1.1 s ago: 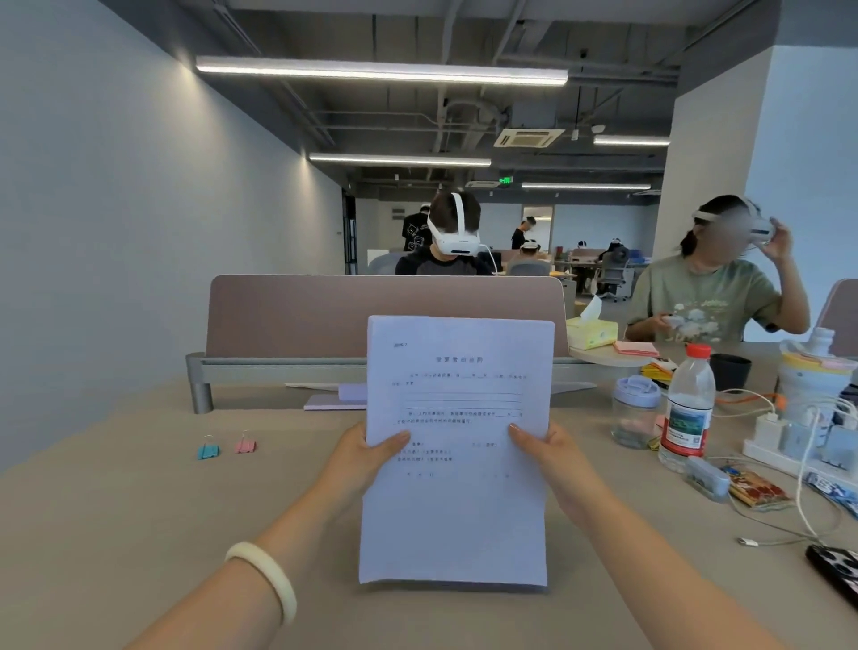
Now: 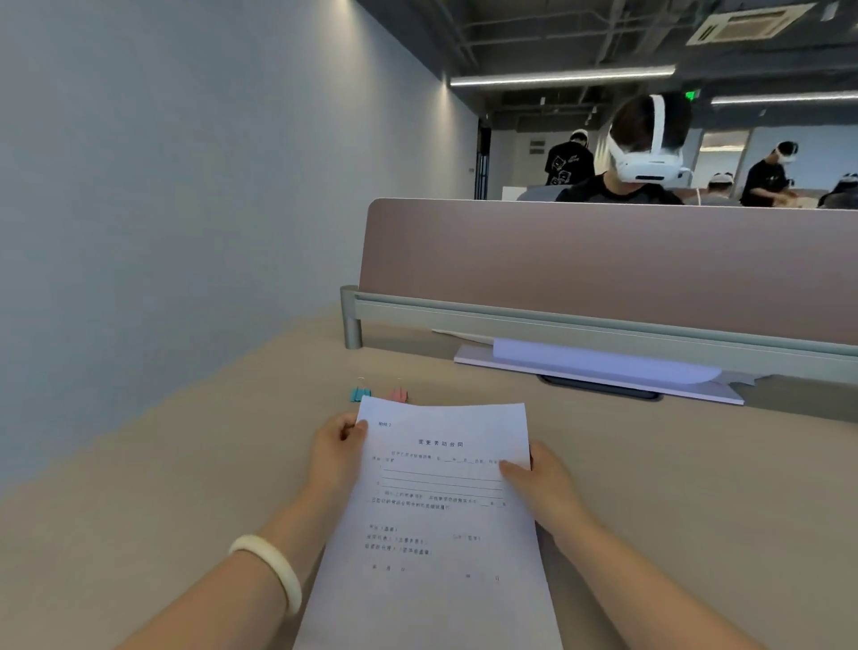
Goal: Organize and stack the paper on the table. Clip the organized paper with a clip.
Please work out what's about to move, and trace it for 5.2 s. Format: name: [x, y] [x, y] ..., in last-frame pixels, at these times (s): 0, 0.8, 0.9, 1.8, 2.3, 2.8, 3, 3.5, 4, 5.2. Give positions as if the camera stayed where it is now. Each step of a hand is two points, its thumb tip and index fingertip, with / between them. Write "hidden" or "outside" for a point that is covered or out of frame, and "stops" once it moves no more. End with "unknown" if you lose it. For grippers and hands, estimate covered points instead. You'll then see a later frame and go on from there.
stack of printed white paper: [437, 516] [389, 481] [394, 482] [404, 493] [403, 494] [403, 492] [402, 493] [400, 497] [368, 498] [363, 502]
blue binder clip: [361, 394] [355, 391] [353, 380] [360, 387] [357, 404] [358, 398] [352, 400] [312, 403] stops
left hand: [360, 423]/[370, 437] [338, 425]/[347, 430] [338, 426]/[345, 433] [344, 423]/[355, 425] [344, 421]/[343, 424] [346, 417]/[345, 419] [347, 418]/[346, 420] [335, 416]/[338, 418] [388, 403]/[386, 415] [386, 402]/[383, 411]
right hand: [506, 468]/[499, 460] [354, 380]/[365, 386] [355, 374]/[363, 381] [374, 384]/[365, 378] [366, 400]/[359, 396] [364, 366]/[365, 409] [353, 402]/[365, 422] [448, 428]/[449, 429] [403, 422]/[404, 418] [404, 395]/[399, 393]

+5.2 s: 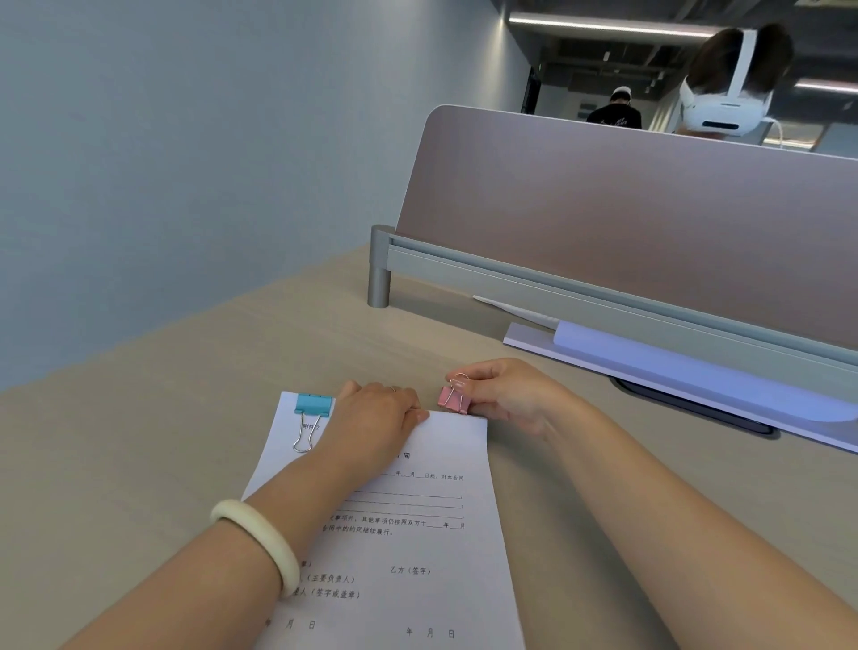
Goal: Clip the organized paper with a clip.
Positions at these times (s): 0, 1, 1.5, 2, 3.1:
stack of printed white paper: [378, 529] [386, 528] [388, 532] [385, 552] [359, 512]
pink binder clip: [454, 398] [464, 411] [475, 419] [488, 463] [488, 463]
left hand: [424, 392]/[414, 402] [427, 384]/[421, 398] [434, 392]/[429, 413] [408, 443]/[408, 387] [223, 585]/[209, 482]
right hand: [449, 386]/[440, 381] [460, 357]/[449, 410] [453, 441]/[457, 429] [457, 447]/[463, 396] outside/[429, 533]

